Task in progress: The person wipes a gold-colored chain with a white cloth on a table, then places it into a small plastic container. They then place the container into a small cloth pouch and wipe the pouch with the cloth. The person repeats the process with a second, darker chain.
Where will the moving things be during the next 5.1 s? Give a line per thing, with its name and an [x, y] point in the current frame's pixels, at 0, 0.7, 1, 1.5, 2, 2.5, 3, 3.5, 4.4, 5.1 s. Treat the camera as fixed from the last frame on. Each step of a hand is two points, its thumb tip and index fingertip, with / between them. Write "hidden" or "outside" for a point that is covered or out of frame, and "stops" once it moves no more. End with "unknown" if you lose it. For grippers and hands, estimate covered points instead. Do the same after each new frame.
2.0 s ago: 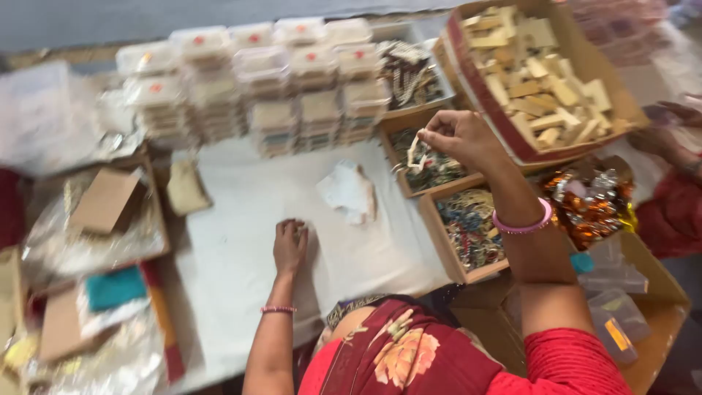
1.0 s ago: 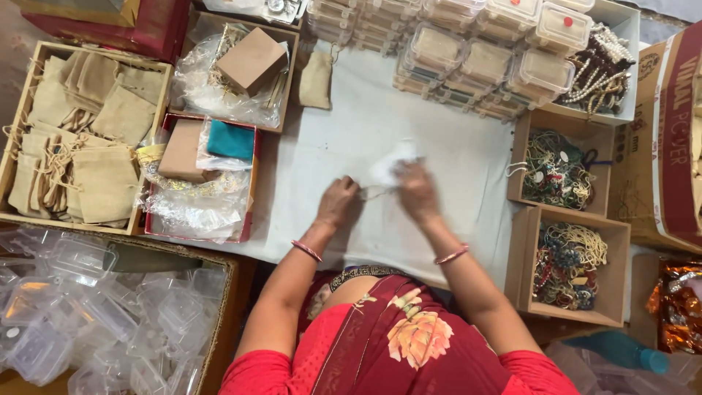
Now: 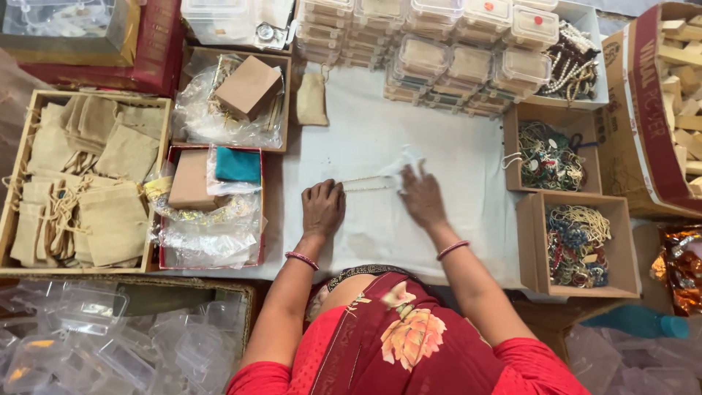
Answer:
pale gold bead chain: [367, 183] [372, 184] [396, 181] [377, 182] [366, 185] [379, 183] [412, 186] [384, 185] [368, 188] [388, 184]
white wiping cloth: [403, 167] [410, 165] [351, 165] [424, 157] [383, 182] [403, 186] [363, 169] [406, 166] [386, 181] [428, 173]
left hand: [343, 195]/[339, 184] [341, 197]/[341, 185] [343, 196]/[343, 185] [344, 197]/[344, 187] [348, 199]/[350, 185] [366, 187]/[371, 183] [353, 193]/[354, 181] [355, 193]/[354, 173] [356, 194]/[353, 184] [356, 197]/[355, 185]
right hand: [398, 196]/[402, 173] [402, 193]/[411, 169] [348, 198]/[353, 174] [406, 182]/[416, 161] [386, 211]/[383, 189] [416, 209]/[403, 192] [361, 198]/[363, 173] [404, 195]/[403, 175] [399, 198]/[391, 178] [430, 198]/[431, 176]

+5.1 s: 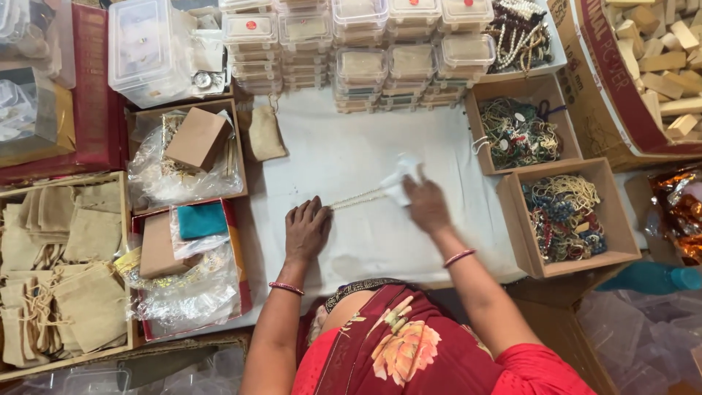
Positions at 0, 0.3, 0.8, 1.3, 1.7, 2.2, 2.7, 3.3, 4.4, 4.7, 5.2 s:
pale gold bead chain: [359, 200] [386, 194] [357, 208] [426, 188] [395, 173] [354, 177] [372, 185] [343, 201] [350, 203] [379, 198] [357, 203]
white wiping cloth: [400, 178] [426, 174] [435, 190] [450, 176] [463, 156] [322, 194] [329, 188] [375, 171] [393, 190] [328, 203] [403, 180]
left hand: [329, 219]/[325, 208] [362, 195]/[363, 186] [396, 193]/[397, 186] [429, 190]/[421, 184] [364, 174]/[367, 167] [308, 204]/[305, 203] [315, 208]/[311, 207] stops
right hand: [407, 202]/[404, 180] [423, 203]/[419, 184] [426, 213]/[430, 203] [422, 203]/[441, 182] [449, 172]/[453, 168] [339, 210]/[322, 199] [343, 204]/[332, 190] [378, 188]/[371, 172] [407, 201]/[392, 193] [347, 216]/[332, 202] [410, 189]/[403, 181]

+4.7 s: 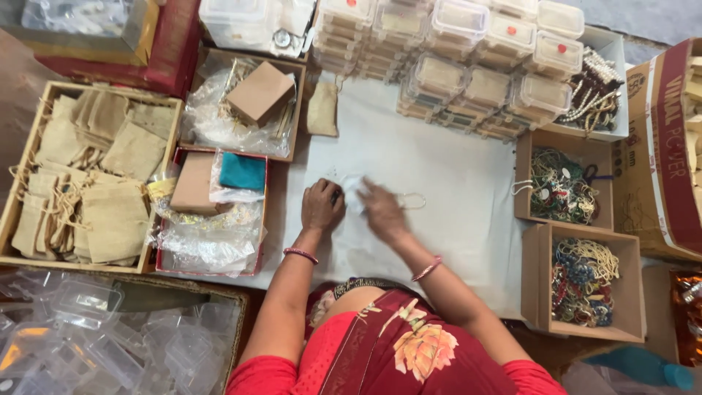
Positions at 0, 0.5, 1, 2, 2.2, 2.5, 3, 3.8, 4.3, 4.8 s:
pale gold bead chain: [406, 201] [383, 199] [380, 197] [372, 199] [410, 197] [389, 197] [378, 195] [379, 195] [411, 194] [379, 195]
white wiping cloth: [354, 191] [432, 191] [417, 191] [387, 182] [362, 183] [433, 180] [411, 185] [414, 188] [361, 192] [407, 174]
left hand: [341, 196]/[339, 191] [342, 197]/[340, 193] [345, 197]/[345, 193] [354, 206]/[355, 194] [350, 208]/[351, 195] [351, 210]/[354, 195] [349, 209]/[353, 193] [349, 211]/[349, 188] [350, 211]/[348, 199] [352, 210]/[350, 200]
right hand: [369, 208]/[358, 191] [436, 201]/[430, 191] [426, 206]/[415, 190] [377, 196]/[380, 174] [359, 212]/[360, 187] [430, 198]/[433, 185] [412, 207]/[402, 187] [422, 206]/[414, 186] [374, 204]/[361, 192] [414, 188]/[408, 175]

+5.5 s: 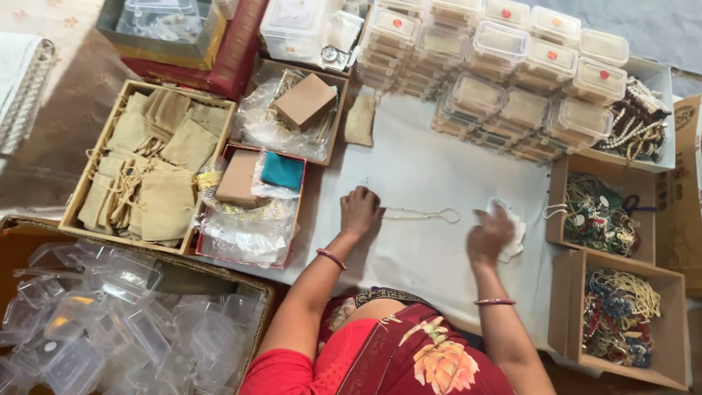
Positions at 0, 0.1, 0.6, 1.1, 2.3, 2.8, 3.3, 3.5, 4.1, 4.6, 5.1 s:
pale gold bead chain: [417, 214] [411, 213] [405, 204] [400, 203] [401, 202] [402, 211] [412, 207] [416, 207] [418, 222] [418, 221] [406, 221]
left hand: [383, 210]/[377, 201] [385, 207]/[381, 201] [402, 196]/[396, 200] [407, 200]/[402, 199] [395, 210]/[409, 196] [398, 219]/[402, 210] [408, 216]/[417, 208] [416, 219]/[423, 206] [424, 230]/[423, 230] [422, 223]/[421, 216] [407, 228]/[403, 224]
right hand: [487, 224]/[477, 213] [447, 217]/[439, 208] [410, 206]/[405, 201] [388, 224]/[388, 221] [402, 217]/[395, 217] [408, 227]/[407, 219] [415, 218]/[418, 216] [418, 222]/[426, 216] [427, 237]/[431, 218] [421, 230]/[416, 211] [412, 227]/[413, 222]

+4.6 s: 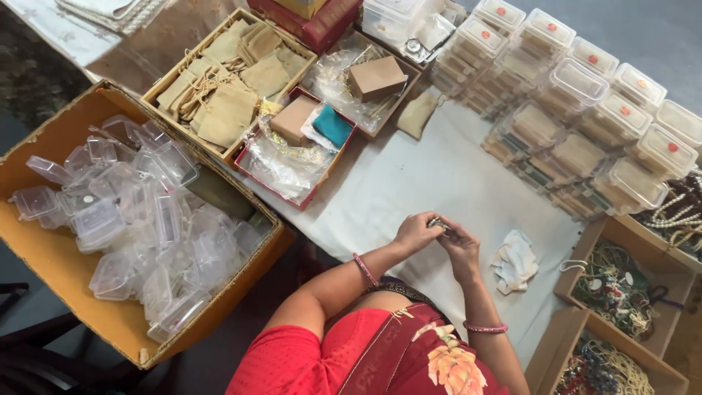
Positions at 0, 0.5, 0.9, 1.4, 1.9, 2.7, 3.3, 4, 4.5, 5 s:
pale gold bead chain: [438, 225] [425, 224] [427, 238] [438, 243] [431, 246] [432, 247] [423, 232] [441, 223] [439, 229] [444, 229]
small clear plastic bag: hidden hidden hidden hidden hidden [287, 176] [387, 214] [436, 211] [440, 217] [445, 220]
left hand: [441, 227]/[442, 223] [424, 227]/[422, 223] [418, 244]/[418, 239] [347, 209]/[338, 206] [292, 199]/[290, 189] [292, 189]/[292, 185] [384, 197]/[391, 194] [442, 210]/[445, 193] [444, 211]/[449, 195] [448, 212]/[455, 201]
right hand: [436, 235]/[439, 216] [429, 234]/[431, 231] [436, 231]/[428, 227] [445, 240]/[446, 234] [438, 242]/[437, 235] [439, 243]/[437, 237] [432, 228]/[429, 221] [450, 222]/[449, 213] stops

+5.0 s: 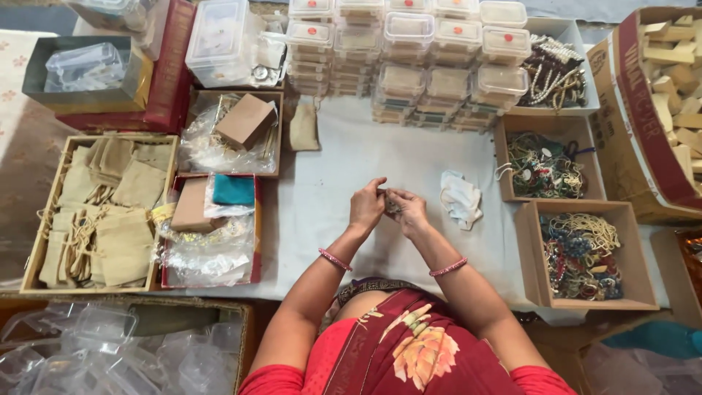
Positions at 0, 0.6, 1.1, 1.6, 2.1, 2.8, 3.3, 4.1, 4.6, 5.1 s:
pale gold bead chain: [392, 204] [389, 209] [390, 211] [391, 210] [384, 205] [362, 195] [350, 188] [354, 192] [357, 194] hidden
small clear plastic bag: [387, 197] [376, 198] [385, 202] [382, 199] [378, 202] [361, 195] [350, 188] [354, 193] [356, 196] hidden
left hand: [384, 191]/[384, 178] [378, 199]/[373, 186] [380, 197]/[381, 191] [373, 194]/[372, 188] [393, 222]/[377, 177] [371, 200]/[362, 188] [359, 191]/[348, 169] [355, 193]/[346, 182] [351, 208]/[321, 175] [190, 194]/[173, 191]
right hand: [390, 194]/[387, 191] [388, 196]/[387, 196] [387, 195]/[387, 197] [385, 197]/[386, 197] [376, 194]/[379, 195] [357, 191]/[357, 185] [348, 191]/[343, 180] [342, 200]/[342, 194] [363, 192]/[363, 187] [365, 206]/[365, 190]

